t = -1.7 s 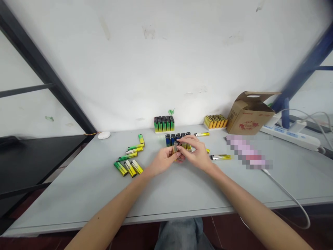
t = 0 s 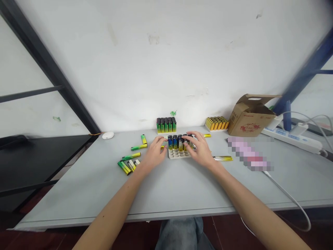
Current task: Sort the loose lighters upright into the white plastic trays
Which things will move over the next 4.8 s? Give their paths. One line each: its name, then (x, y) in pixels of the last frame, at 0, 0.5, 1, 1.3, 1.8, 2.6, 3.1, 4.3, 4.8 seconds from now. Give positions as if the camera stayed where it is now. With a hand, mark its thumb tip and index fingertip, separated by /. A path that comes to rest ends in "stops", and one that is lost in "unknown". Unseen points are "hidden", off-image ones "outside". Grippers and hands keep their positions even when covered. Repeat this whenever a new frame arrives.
silver and yellow lighter: (161, 147) (159, 147) (157, 135) (154, 137) (157, 139) (159, 143) (162, 145) (175, 150) (176, 147)
left hand: (164, 146)/(167, 142) (156, 149)/(156, 148) (155, 131)/(153, 135) (152, 132)/(156, 134) (152, 132)/(160, 137) (159, 138)/(160, 141) (161, 137)/(163, 143) (181, 153)/(182, 155) (159, 141)/(159, 140)
right hand: (186, 144)/(181, 138) (190, 141)/(187, 135) (192, 137)/(190, 133) (193, 137)/(189, 134) (198, 136)/(192, 134) (198, 136)/(191, 133) (197, 136)/(191, 133) (180, 148)/(178, 143) (180, 147)/(177, 145)

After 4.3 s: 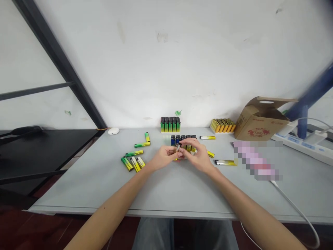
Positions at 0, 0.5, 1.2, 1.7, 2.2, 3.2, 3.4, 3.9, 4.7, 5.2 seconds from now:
silver and yellow lighter: (141, 162) (141, 162) (141, 162) (136, 163) (144, 155) (160, 137) (162, 142) (162, 145) stops
green and yellow lighter: (134, 153) (134, 153) (134, 153) (140, 151) (145, 149) stops
left hand: (183, 154)/(184, 156) (161, 139)/(162, 139) (164, 150)/(160, 147) (164, 153)/(155, 144) (160, 154)/(162, 145) (162, 130)/(166, 134) (165, 134)/(165, 138) (164, 135)/(166, 143) (165, 139)/(166, 143) (167, 141)/(167, 143)
right hand: (182, 149)/(180, 144) (182, 148)/(179, 146) (184, 147)/(181, 140) (185, 147)/(183, 140) (185, 147)/(183, 140) (197, 140)/(192, 138) (198, 139)/(194, 138) (196, 141)/(192, 140) stops

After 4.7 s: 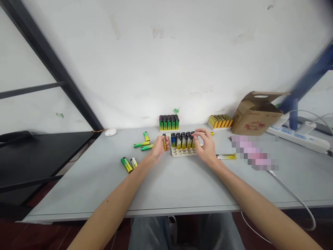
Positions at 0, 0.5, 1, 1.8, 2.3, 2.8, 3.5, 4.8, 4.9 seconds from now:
silver and yellow lighter: (165, 142) (166, 142) (168, 143) (174, 143) stops
silver and yellow lighter: (212, 134) (212, 134) (212, 134) (212, 134) (212, 134) (206, 133) (211, 132) (184, 148) (181, 147)
left hand: (165, 137)/(166, 141) (167, 139)/(168, 141) (166, 135)/(169, 141) (176, 144)/(174, 141) (176, 144)/(174, 139) (174, 145)/(169, 135) (170, 142)/(169, 136) (182, 153)/(184, 155) (181, 150)/(182, 153)
right hand: (196, 137)/(192, 136) (196, 137)/(192, 136) (196, 137)/(192, 136) (196, 136)/(192, 134) (199, 134)/(195, 132) (208, 136)/(204, 130) (206, 129)/(211, 128) (183, 150)/(180, 143) (192, 141)/(187, 136)

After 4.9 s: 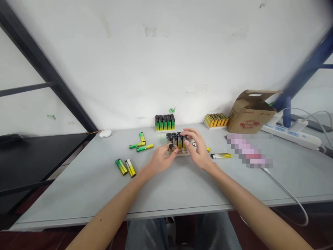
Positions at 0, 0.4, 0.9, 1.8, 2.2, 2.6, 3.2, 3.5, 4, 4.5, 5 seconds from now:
silver and yellow lighter: (172, 149) (163, 145) (161, 147) (161, 148) (159, 149) (154, 144) (155, 142) (163, 141) (169, 146) stops
white charging cable: (289, 193) (289, 193) (289, 193) (289, 193) (289, 193) (289, 193) (289, 193) (289, 193) (289, 193) (289, 193) (298, 202)
left hand: (177, 150)/(178, 154) (165, 139)/(168, 149) (161, 138)/(162, 148) (163, 139)/(165, 148) (163, 138)/(164, 148) (158, 135)/(158, 143) (155, 134)/(161, 141) (165, 138)/(164, 139) (171, 147)/(170, 147) (170, 146)/(169, 145) (169, 147)/(167, 148)
right hand: (186, 141)/(181, 136) (198, 132)/(192, 130) (194, 135)/(188, 131) (211, 134)/(206, 130) (207, 145)/(204, 143) (206, 147)/(202, 144) (206, 145)/(202, 144) (206, 145)/(203, 143) (205, 146)/(203, 142) (214, 144)/(212, 139) (258, 167)/(269, 169)

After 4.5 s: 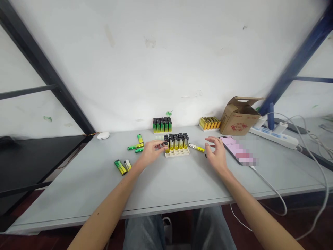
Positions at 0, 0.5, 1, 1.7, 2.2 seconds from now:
white charging cable: (272, 187) (278, 194) (280, 196) (289, 201) (286, 197)
left hand: (167, 147)/(167, 146) (167, 148)/(164, 150) (166, 146)/(162, 152) stops
right hand: (207, 144)/(206, 140) (246, 165)/(256, 167) (248, 164)/(253, 170) (247, 165)/(253, 172) (251, 161)/(254, 164)

